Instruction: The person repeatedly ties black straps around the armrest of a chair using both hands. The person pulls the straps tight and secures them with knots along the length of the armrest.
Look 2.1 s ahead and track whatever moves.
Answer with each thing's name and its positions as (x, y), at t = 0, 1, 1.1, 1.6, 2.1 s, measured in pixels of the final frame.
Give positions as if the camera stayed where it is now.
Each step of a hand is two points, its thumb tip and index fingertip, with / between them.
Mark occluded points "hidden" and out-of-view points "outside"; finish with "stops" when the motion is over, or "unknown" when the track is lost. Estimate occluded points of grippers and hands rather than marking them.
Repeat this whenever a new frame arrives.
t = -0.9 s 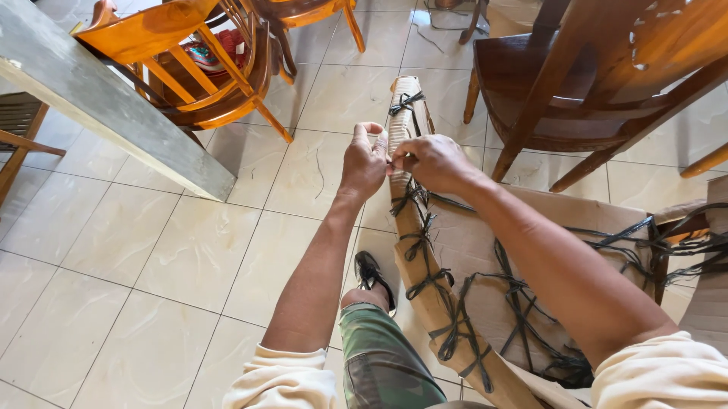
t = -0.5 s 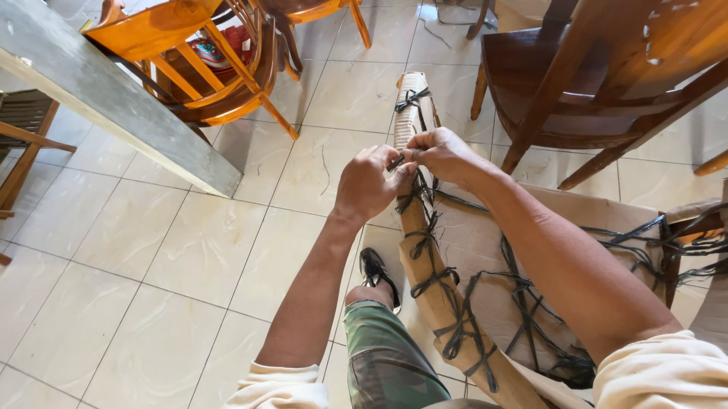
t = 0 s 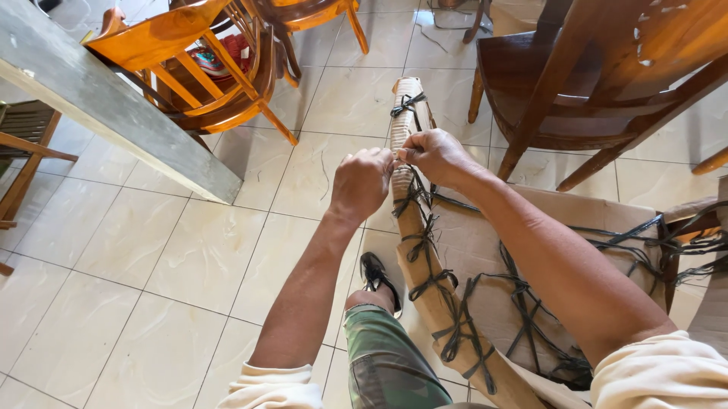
black plastic strap: (398, 160) (404, 163) (408, 163) (414, 159) (408, 150)
left hand: (393, 160)/(388, 165) (388, 156)/(394, 151) (393, 162)/(396, 154) (390, 159)/(383, 176) (407, 163)/(405, 155)
right hand: (402, 158)/(402, 162) (424, 162)/(420, 170) (426, 161)/(422, 169) (443, 157)/(438, 169) (419, 138)/(417, 147)

